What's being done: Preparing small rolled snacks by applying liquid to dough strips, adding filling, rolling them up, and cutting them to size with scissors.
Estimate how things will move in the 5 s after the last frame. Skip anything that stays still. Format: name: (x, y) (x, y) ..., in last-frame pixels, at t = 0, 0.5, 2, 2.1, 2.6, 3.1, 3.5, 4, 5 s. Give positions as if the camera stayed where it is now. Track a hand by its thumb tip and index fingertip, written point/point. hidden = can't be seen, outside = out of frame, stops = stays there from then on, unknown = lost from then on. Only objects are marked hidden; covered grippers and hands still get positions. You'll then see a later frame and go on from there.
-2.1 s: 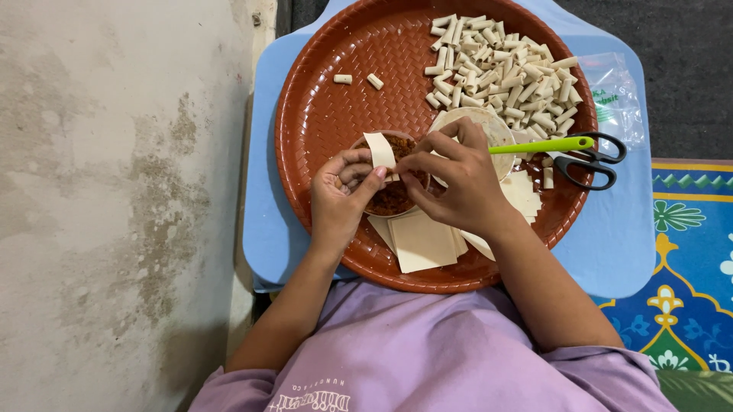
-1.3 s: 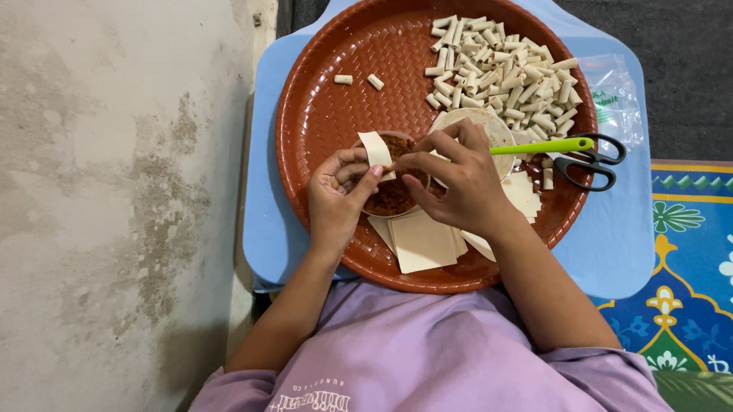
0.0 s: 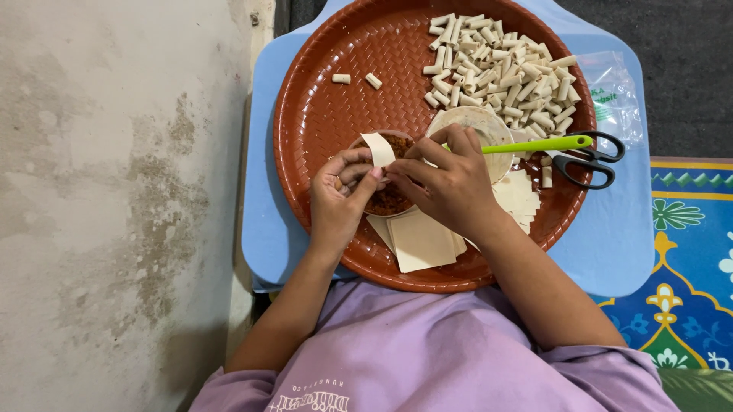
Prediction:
left hand: (379, 170)/(372, 155) (381, 171)/(373, 154) (384, 175)/(379, 165) (381, 171)/(376, 161) (378, 166)/(371, 157) (382, 166)/(369, 142) (394, 177)/(373, 142) (380, 163)/(359, 133) (378, 171)/(358, 133)

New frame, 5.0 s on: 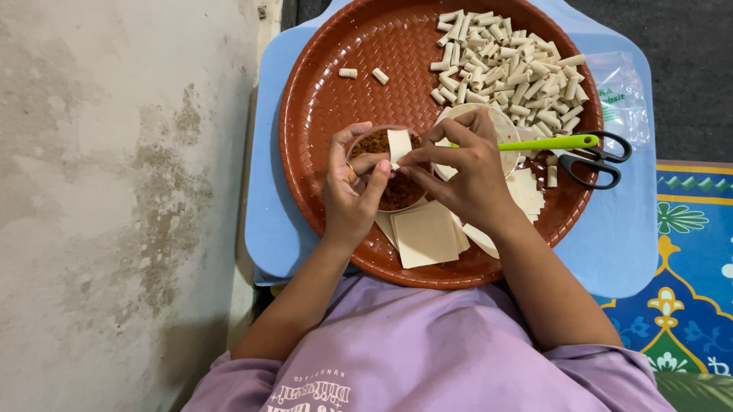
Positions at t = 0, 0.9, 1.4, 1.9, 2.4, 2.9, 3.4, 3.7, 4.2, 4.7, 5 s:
small pale dough strip: (400, 150) (396, 149) (395, 148) (398, 146) (402, 153) (397, 152) (410, 177) (414, 178) (417, 178) (415, 179) (393, 160)
left hand: (384, 165)/(366, 126) (387, 161)/(365, 131) (380, 156)/(367, 131) (390, 169)/(393, 149) (403, 174)/(401, 162) (395, 164)/(391, 146) (407, 184)/(333, 116) (410, 185)/(336, 113) (407, 182)/(343, 116) (407, 184)/(347, 117) (392, 170)/(348, 124)
right hand: (403, 163)/(407, 163) (408, 162)/(409, 157) (410, 150)/(408, 163) (413, 150)/(411, 162) (406, 169)/(405, 165) (407, 171)/(409, 152) (407, 198)/(398, 169) (405, 200)/(400, 171) (401, 195)/(397, 168) (398, 195)/(394, 168) (402, 179)/(407, 156)

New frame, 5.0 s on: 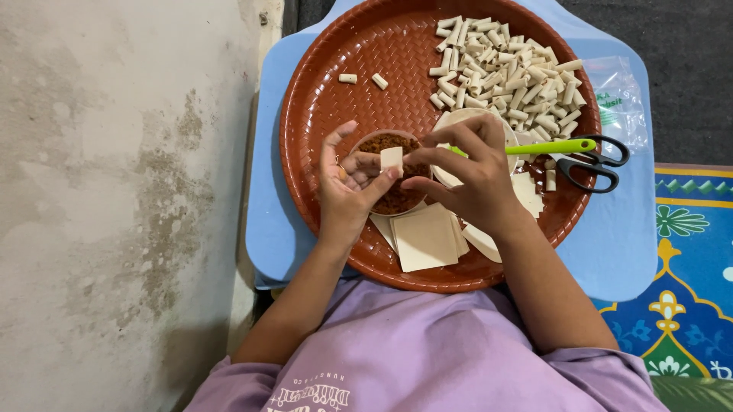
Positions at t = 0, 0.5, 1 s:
left hand: (391, 171)/(348, 126) (392, 166)/(367, 131) (384, 166)/(361, 126)
right hand: (401, 180)/(406, 158) (402, 163)/(406, 169) (404, 159)/(412, 167)

